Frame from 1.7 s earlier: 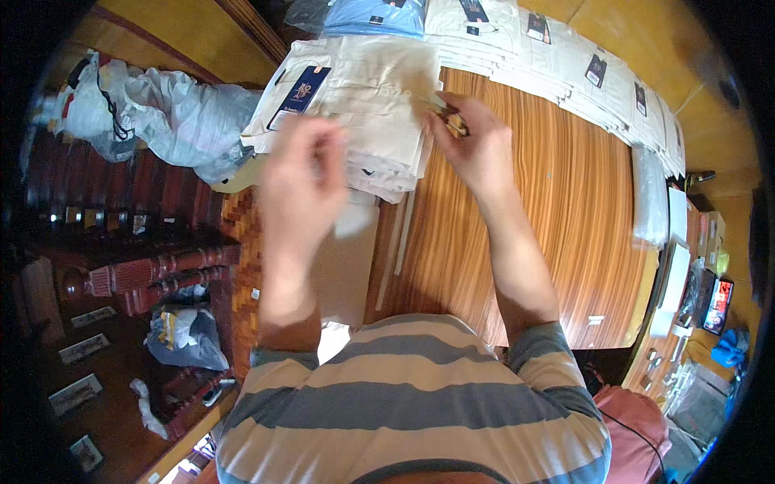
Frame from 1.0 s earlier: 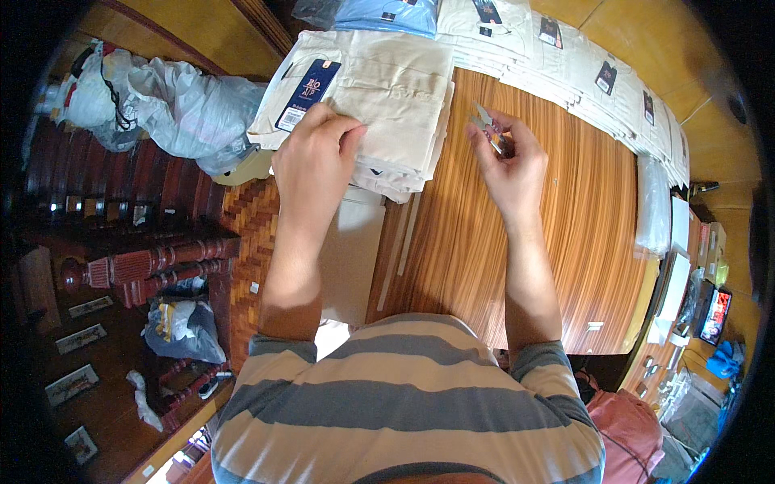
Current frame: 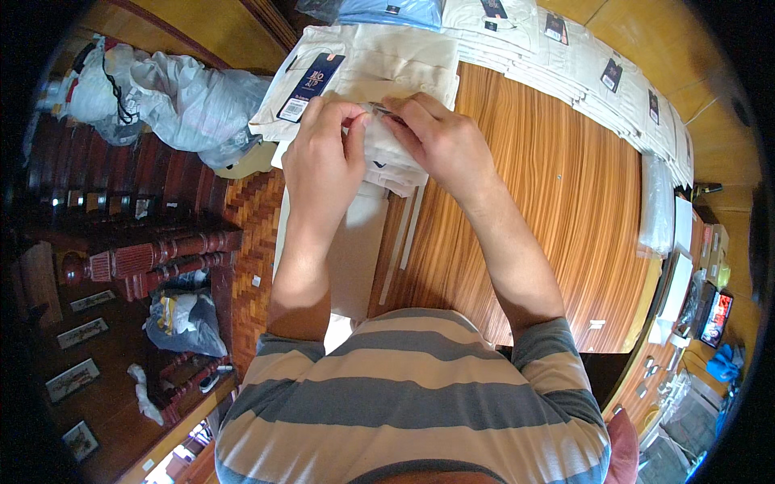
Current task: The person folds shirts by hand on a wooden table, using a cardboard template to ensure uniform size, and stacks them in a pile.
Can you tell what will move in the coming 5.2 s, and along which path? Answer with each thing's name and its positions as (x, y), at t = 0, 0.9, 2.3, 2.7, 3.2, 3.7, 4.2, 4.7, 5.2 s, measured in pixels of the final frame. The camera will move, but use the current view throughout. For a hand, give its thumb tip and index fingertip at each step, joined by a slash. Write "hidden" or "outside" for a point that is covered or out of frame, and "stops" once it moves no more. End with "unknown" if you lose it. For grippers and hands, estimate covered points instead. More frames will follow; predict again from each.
small thread snips: (387, 114) (610, 269) hidden hidden hidden hidden hidden (641, 302) (641, 302)
cream long-sleeved shirt: hidden hidden (338, 322) (297, 372) (320, 482) (326, 471) (273, 449) (364, 449) (588, 398)
left hand: (362, 118)/(356, 118) (351, 314)/(345, 306) (418, 465)/(416, 464) (343, 453)/(327, 451) outside outside (308, 482)/(296, 480) (233, 452)/(215, 448) (149, 449)/(106, 412)
right hand: (390, 122)/(396, 108) (609, 267)/(613, 264) (372, 273)/(380, 268) (314, 394)/(306, 393) outside (301, 419)/(293, 414) (240, 411)/(238, 406) outside (683, 373)/(690, 350)

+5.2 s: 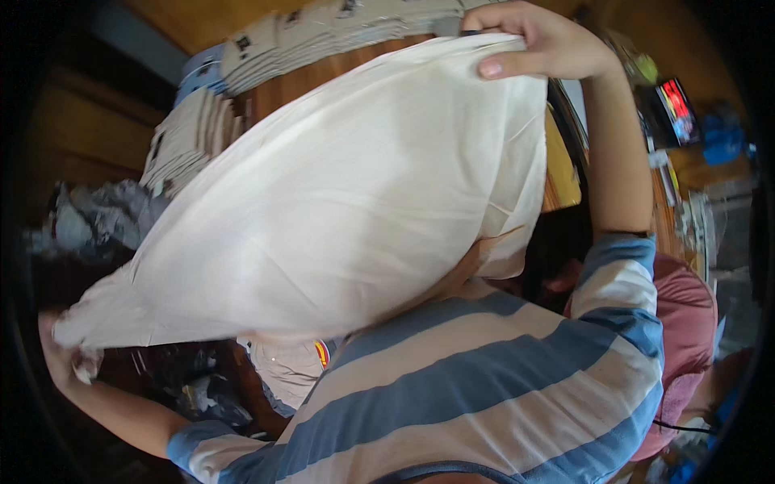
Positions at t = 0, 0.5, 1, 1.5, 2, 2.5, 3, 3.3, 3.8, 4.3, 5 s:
small thread snips: (518, 133) (518, 133) (526, 107) stops
cream long-sleeved shirt: (345, 206) (312, 315) (276, 336) (254, 364) (223, 418) (259, 398) (278, 399) (319, 133) (295, 68) (362, 175) (366, 179)
left hand: (83, 329)/(71, 310) (148, 323)/(137, 302) (124, 368)/(119, 331) (131, 437)/(106, 395) (213, 445)/(184, 410) (212, 442)/(194, 425) (222, 466)/(212, 428) (68, 181)/(62, 165) (167, 217)/(158, 185) (340, 294)/(304, 269) (307, 217)/(289, 197)
right hand: (479, 77)/(470, 59) (518, 151)/(527, 149) (528, 116)/(539, 113) (354, 344)/(330, 325) (302, 404)/(290, 386) (379, 304)/(377, 294) (577, 318)/(576, 294) unknown

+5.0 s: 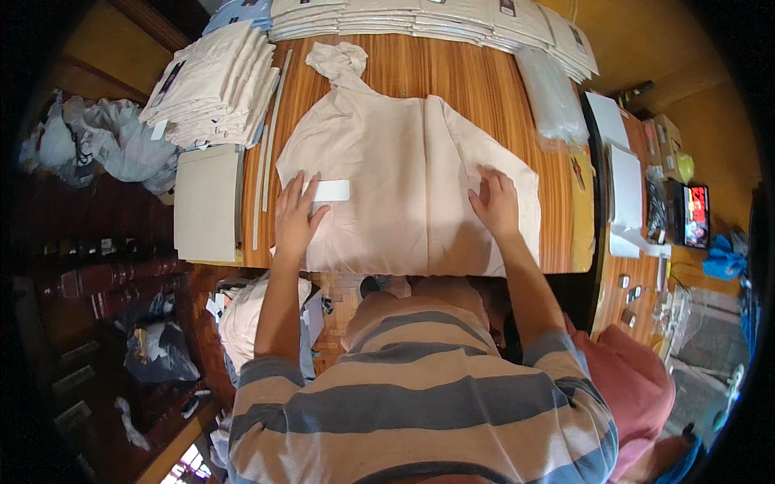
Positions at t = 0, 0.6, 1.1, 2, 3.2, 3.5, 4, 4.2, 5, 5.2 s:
cream long-sleeved shirt: (406, 188) (409, 194) (412, 180) (389, 172) (407, 164) stops
pale cardboard template sheet: (207, 203) (207, 203) (207, 203) (207, 203) (404, 195) (491, 159) (504, 182) (505, 187) (348, 182) (332, 178)
left hand: (324, 205)/(311, 178) (323, 204)/(309, 179) (364, 89)/(348, 72) (300, 257)/(284, 228) (332, 192)/(351, 200) (435, 180)/(435, 179) (312, 177)/(302, 145) (308, 167)/(297, 136) (305, 244)/(289, 211) (304, 244)/(291, 211)
right hand: (476, 189)/(484, 173) (480, 148)/(490, 124) (483, 114)/(501, 94) (466, 211)/(474, 179) (481, 256)/(486, 255) (561, 225)/(547, 200) (528, 205)/(533, 198) (533, 206)/(533, 203) (394, 187)/(401, 181) (378, 180)/(385, 174)

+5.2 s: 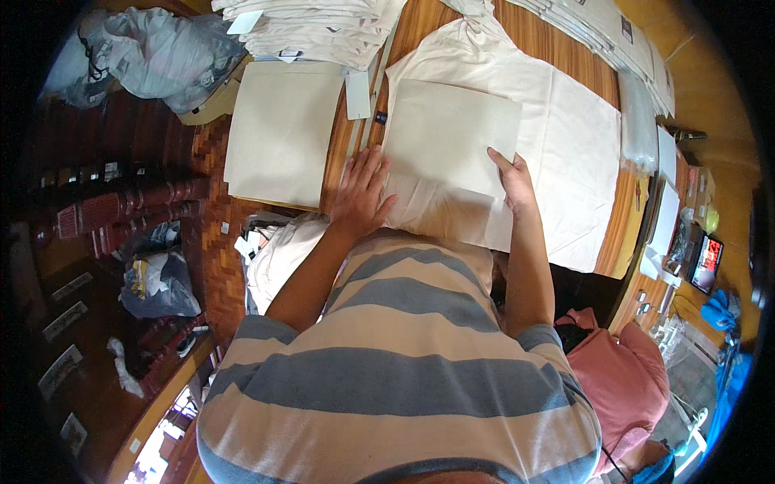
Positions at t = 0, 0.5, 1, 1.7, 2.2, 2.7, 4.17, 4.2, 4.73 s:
cream long-sleeved shirt: (533, 151) (533, 151) (533, 151) (506, 173) (503, 153) (515, 136) (527, 149) (526, 151) (516, 164)
pale cardboard template sheet: (453, 137) (444, 134) (440, 121) stops
left hand: (394, 196)/(386, 157) (391, 192)/(384, 160) (391, 229)/(389, 219) (374, 249)/(374, 245) (408, 102)/(391, 105) (487, 121)/(487, 98) (495, 183)/(509, 149) (494, 189)/(508, 153) (376, 247)/(344, 195)
right hand: (490, 150)/(489, 144) (482, 141)/(485, 141) (503, 265)/(502, 268) (574, 279)/(567, 277) (617, 220)/(611, 214) (494, 145)/(498, 138) (581, 198)/(597, 184) (580, 202)/(597, 188) (428, 222)/(418, 212)

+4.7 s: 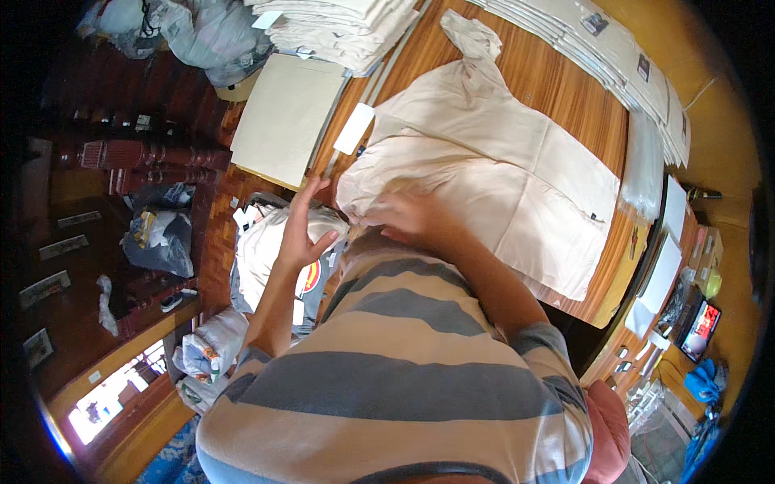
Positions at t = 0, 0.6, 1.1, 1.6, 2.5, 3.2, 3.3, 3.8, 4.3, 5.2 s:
cream long-sleeved shirt: (484, 175) (478, 173) (488, 176) (485, 162) (498, 181) (506, 190) (502, 187) (487, 182) (499, 192) (462, 201)
left hand: (341, 233)/(321, 180) (379, 205)/(378, 159) (355, 174)/(362, 154) (371, 166)/(378, 139) (368, 170)/(377, 140) (345, 183)/(377, 153) (342, 185)/(375, 155) (404, 81)/(388, 90) (378, 114)/(363, 123) (413, 177)/(408, 141)
right hand: (397, 222)/(388, 210) (534, 106)/(556, 99) (567, 272)/(584, 264) (523, 80)/(532, 76) (556, 259)/(563, 248) (549, 278)/(569, 259) (547, 286)/(567, 270) (598, 192)/(605, 187) (602, 252)/(610, 250) (442, 115)/(448, 109)

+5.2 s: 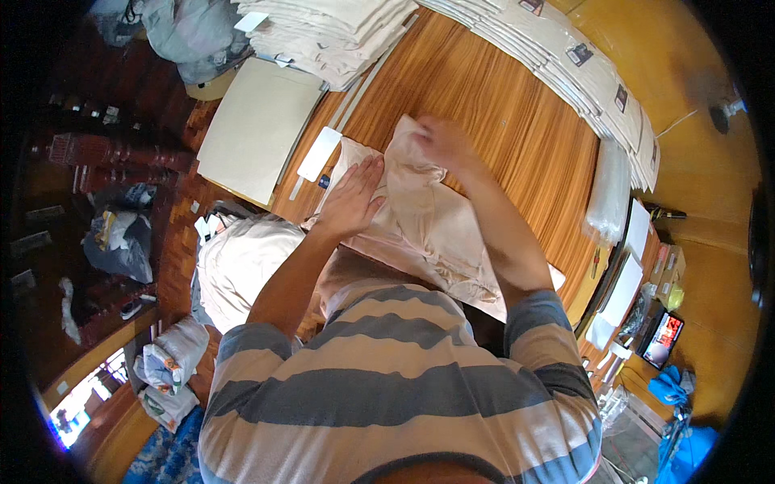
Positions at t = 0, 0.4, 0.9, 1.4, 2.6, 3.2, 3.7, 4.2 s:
cream long-sleeved shirt: (430, 224) (437, 229) (431, 234) (448, 245) (482, 210) (474, 184) (475, 203) (466, 180)
pale cardboard template sheet: hidden hidden hidden hidden (467, 91) (493, 78) (490, 109) (476, 100)
left hand: (382, 198)/(380, 161) (384, 199)/(384, 166) (394, 217)/(417, 159) (376, 188)/(375, 181) (461, 152)/(487, 145) (464, 306)/(488, 295) (461, 250)/(468, 252) (462, 219)/(475, 190)
right hand: (417, 136)/(423, 131) (505, 191)/(505, 173) (455, 237)/(453, 209) (515, 261)/(526, 256) (510, 291)/(535, 285) (494, 309)/(504, 279) (523, 264)/(520, 254) (502, 180)/(508, 182)

